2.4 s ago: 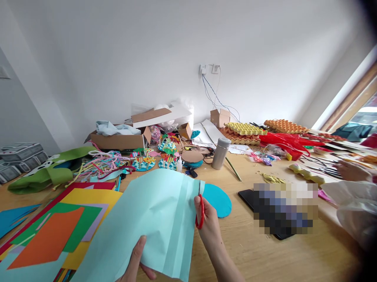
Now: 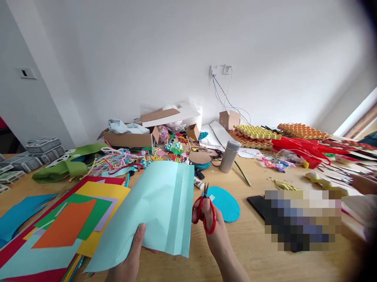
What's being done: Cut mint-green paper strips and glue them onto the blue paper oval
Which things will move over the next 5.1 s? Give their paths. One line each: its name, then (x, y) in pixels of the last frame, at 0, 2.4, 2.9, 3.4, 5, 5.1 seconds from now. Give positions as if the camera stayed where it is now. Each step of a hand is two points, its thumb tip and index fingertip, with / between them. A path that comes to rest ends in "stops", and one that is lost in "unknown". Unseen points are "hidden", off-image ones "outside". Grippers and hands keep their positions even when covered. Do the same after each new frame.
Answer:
mint-green paper sheet: (150, 210) hidden hidden (121, 199) stops
red-handled scissors: (204, 209) (173, 242) (174, 241) (174, 242) (175, 238) (175, 237)
right hand: (204, 198)/(196, 211) (163, 230)/(163, 248) (163, 228)/(164, 246) (163, 229)/(164, 247) (164, 227)/(171, 244) (163, 227)/(170, 243)

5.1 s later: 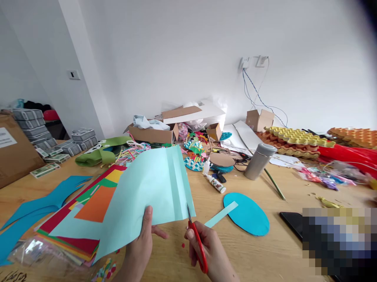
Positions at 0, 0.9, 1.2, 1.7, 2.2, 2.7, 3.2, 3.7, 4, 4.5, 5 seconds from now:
red-handled scissors: (196, 238) (196, 238) (197, 237) (199, 237) (199, 236) (200, 236) (199, 238) (199, 238) (199, 238) (198, 245) (199, 239)
left hand: (155, 205)/(153, 204) (156, 206)/(152, 205) (158, 207)/(154, 208) (160, 209)/(155, 209) (162, 209)/(159, 217) (161, 208)/(155, 209) (155, 207)/(151, 205) (159, 209)/(154, 210) (159, 208)/(157, 216) (155, 206)/(156, 216) (156, 205)/(154, 210)
right hand: (185, 226)/(189, 242) (186, 225)/(190, 241) (187, 226)/(193, 241) (188, 224)/(192, 240) (188, 223)/(188, 237) (188, 223)/(190, 240) (189, 225)/(186, 246) (187, 225)/(188, 244) (187, 224)/(187, 246) (187, 236)/(186, 255) (187, 226)/(188, 250)

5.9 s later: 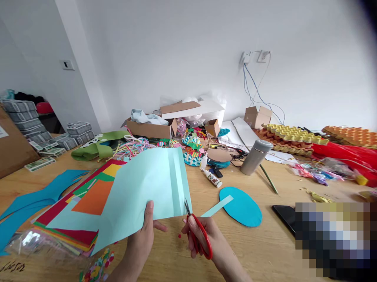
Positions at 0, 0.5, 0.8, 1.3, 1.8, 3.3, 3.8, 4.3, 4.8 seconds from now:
mint-green paper sheet: (147, 190) (150, 191) (152, 192) (152, 193) (152, 192) (151, 193) (153, 195) (153, 194) (156, 196)
left hand: (157, 199)/(156, 208) (159, 200)/(156, 206) (161, 201)/(157, 203) (161, 203)/(158, 206) (162, 202)/(156, 202) (162, 203)/(159, 208) (166, 204)/(162, 208) (167, 208)/(157, 204) (168, 209)/(165, 213)
right hand: (187, 215)/(183, 237) (187, 214)/(183, 232) (188, 212)/(186, 232) (186, 214)/(189, 234) (185, 216)/(185, 232) (188, 212)/(189, 230) (189, 210)/(194, 232) stops

